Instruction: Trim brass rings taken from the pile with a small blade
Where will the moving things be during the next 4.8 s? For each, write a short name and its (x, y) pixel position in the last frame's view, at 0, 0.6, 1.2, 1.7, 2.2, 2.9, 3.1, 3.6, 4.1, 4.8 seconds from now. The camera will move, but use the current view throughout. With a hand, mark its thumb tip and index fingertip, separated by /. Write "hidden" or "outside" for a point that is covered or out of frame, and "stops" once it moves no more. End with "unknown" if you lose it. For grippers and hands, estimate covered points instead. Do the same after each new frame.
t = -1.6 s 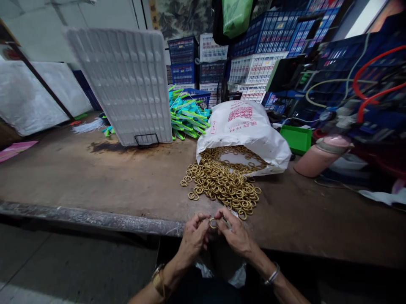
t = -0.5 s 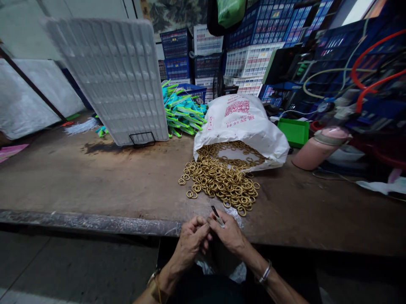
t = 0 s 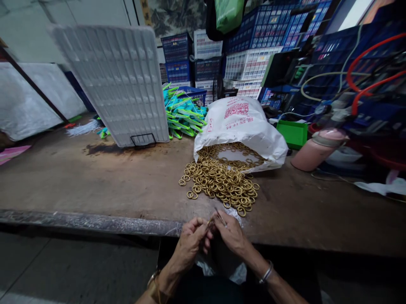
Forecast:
small blade with white handle: (220, 217) (210, 227) (198, 204) (187, 198) (208, 206) (216, 209) (213, 213) (212, 210) (207, 223) (191, 198)
brass ring: (210, 224) (204, 227) (194, 227) (181, 233) hidden hidden hidden hidden hidden hidden
brass ring: (192, 195) (192, 195) (192, 195) (191, 194) (201, 209) (203, 222) (202, 221) (202, 222) (200, 223) (183, 239)
brass ring: hidden hidden hidden hidden (194, 195) (194, 195) (194, 195) (194, 195) (194, 195) (198, 206)
left hand: (207, 224)/(208, 228) (206, 223)/(204, 230) (193, 225)/(197, 232) (181, 218)/(183, 225) (194, 216)/(193, 211) (199, 223)/(204, 224) (200, 222)/(203, 224) (198, 220)/(201, 233) (200, 221)/(200, 232) (187, 221)/(190, 218)
right hand: (214, 220)/(213, 227) (220, 234)/(212, 231) (205, 209)/(200, 204) (195, 202)/(192, 193) (204, 208)/(203, 208) (205, 217)/(207, 222) (205, 214)/(206, 222) (204, 215)/(204, 221) (214, 234)/(206, 230) (200, 201)/(196, 195)

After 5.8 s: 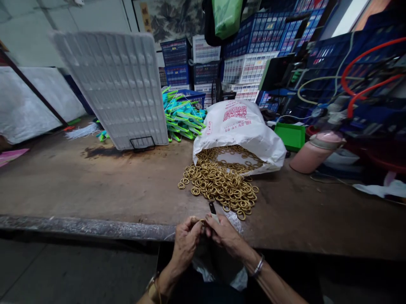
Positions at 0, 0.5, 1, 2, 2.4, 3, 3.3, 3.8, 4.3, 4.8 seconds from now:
small blade with white handle: (213, 211) (212, 213) (206, 225) (192, 196) (199, 199) (224, 201) (227, 202) (220, 209) (222, 209) (212, 221)
brass ring: (203, 221) (202, 223) (199, 225) (183, 234) hidden hidden hidden hidden hidden hidden
brass ring: hidden hidden hidden hidden hidden (213, 208) (214, 214) (211, 216) (210, 218) (207, 222)
left hand: (204, 221)/(204, 228) (200, 222)/(201, 232) (199, 222)/(199, 230) (184, 223)/(188, 226) (189, 220)/(190, 225) (202, 215)/(203, 214) (210, 216)/(213, 211) (212, 217)/(214, 223) (205, 216)/(207, 223) (205, 216)/(203, 223)
right hand: (205, 214)/(207, 228) (205, 215)/(206, 223) (215, 237)/(206, 230) (201, 199)/(198, 192) (205, 203)/(202, 200) (214, 205)/(215, 205) (215, 207)/(216, 209) (212, 211)/(215, 219) (215, 211)/(215, 219) (222, 230)/(213, 227)

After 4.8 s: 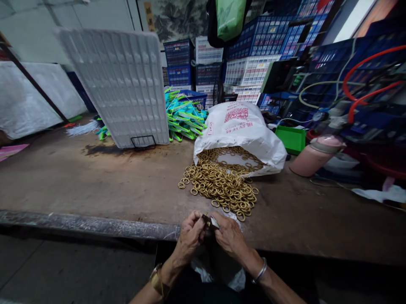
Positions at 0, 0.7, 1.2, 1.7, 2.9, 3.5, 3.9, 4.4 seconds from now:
small blade with white handle: (211, 221) (211, 222) (204, 219) (214, 212) (217, 213) (208, 220) (195, 201) (190, 195)
brass ring: (207, 222) (206, 223) (182, 228) hidden hidden hidden hidden hidden
brass ring: hidden hidden hidden (208, 221) (206, 220) (203, 224) (190, 228) hidden
left hand: (205, 215)/(203, 223) (205, 220)/(203, 229) (186, 213)/(187, 218) (195, 220)/(195, 222) (202, 219)/(203, 230) (203, 223)/(201, 231) (191, 221)/(194, 228) (180, 217)/(183, 221)
right hand: (221, 230)/(213, 227) (218, 231)/(211, 229) (208, 224)/(206, 219) (212, 217)/(211, 218) (210, 215)/(210, 226) (216, 230)/(210, 225) (203, 207)/(198, 197) (198, 198)/(196, 194)

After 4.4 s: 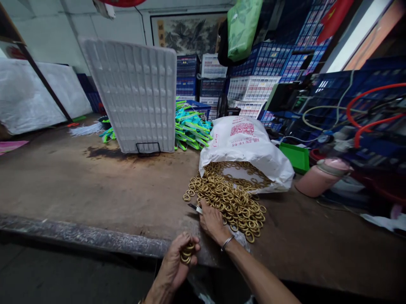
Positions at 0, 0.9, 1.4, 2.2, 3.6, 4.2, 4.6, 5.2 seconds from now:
small blade with white handle: (196, 209) (216, 228) (216, 230) (209, 239) (225, 229) (220, 232) (225, 230) (224, 228)
brass ring: hidden (204, 237) (206, 237) (205, 241) (197, 248) hidden hidden hidden
left hand: (189, 235)/(191, 239) (203, 232)/(202, 241) (209, 237)/(205, 247) (204, 234)/(203, 243) (198, 233)/(197, 239) (211, 230)/(210, 232) (214, 234)/(215, 243) (214, 236)/(212, 245)
right hand: (204, 212)/(201, 207) (207, 230)/(207, 241) (208, 234)/(208, 239) (219, 251)/(209, 244) (227, 231)/(224, 229) (222, 234)/(219, 235) (219, 230)/(219, 238) (217, 230)/(217, 238)

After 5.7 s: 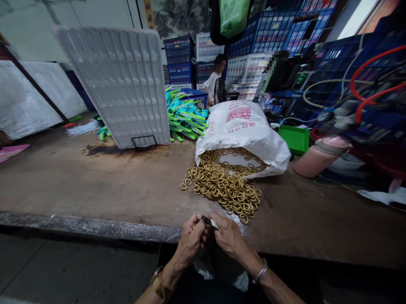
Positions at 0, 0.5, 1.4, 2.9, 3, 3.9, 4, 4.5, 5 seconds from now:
small blade with white handle: (211, 222) (211, 211) (185, 176) (185, 193) (193, 183) (228, 199) (230, 199) (231, 214) (227, 225)
brass ring: hidden hidden hidden hidden hidden (216, 211) (219, 212) (222, 222) (218, 233)
handful of brass rings: hidden (200, 172) (188, 179) (200, 211) (204, 209) (217, 207) stops
right hand: (220, 233)/(212, 229) (218, 216)/(212, 215) (191, 175)/(191, 176) (196, 195)/(193, 195) (198, 189)/(196, 191) (216, 208)/(215, 206) (219, 211)/(217, 207) (222, 216)/(222, 224) (218, 227)/(217, 237)

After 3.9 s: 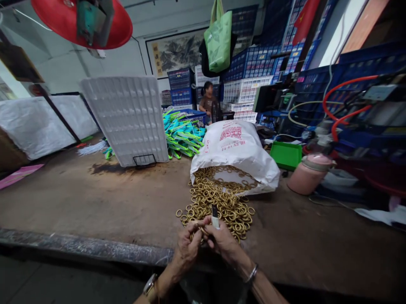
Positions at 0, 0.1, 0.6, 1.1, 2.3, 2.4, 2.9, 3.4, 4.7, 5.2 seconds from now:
small blade with white handle: (215, 217) (217, 218) (218, 233) (212, 245) (222, 241) (226, 238) (214, 240) (220, 237) (220, 239) (218, 248)
brass ring: (203, 230) (206, 231) (207, 241) (204, 254) (211, 280) (217, 288) hidden hidden hidden hidden
left hand: (203, 230)/(207, 226) (205, 232)/(209, 229) (209, 244)/(210, 249) (200, 254)/(202, 263) (207, 278)/(205, 289) (212, 285)/(210, 294) unknown
right hand: (204, 227)/(203, 224) (206, 230)/(205, 226) (208, 235)/(210, 245) (203, 247)/(203, 258) (225, 247)/(220, 247) (227, 243)/(224, 245) (217, 242)/(213, 238) (219, 237)/(217, 238) (209, 241)/(211, 252) (212, 245)/(212, 253)

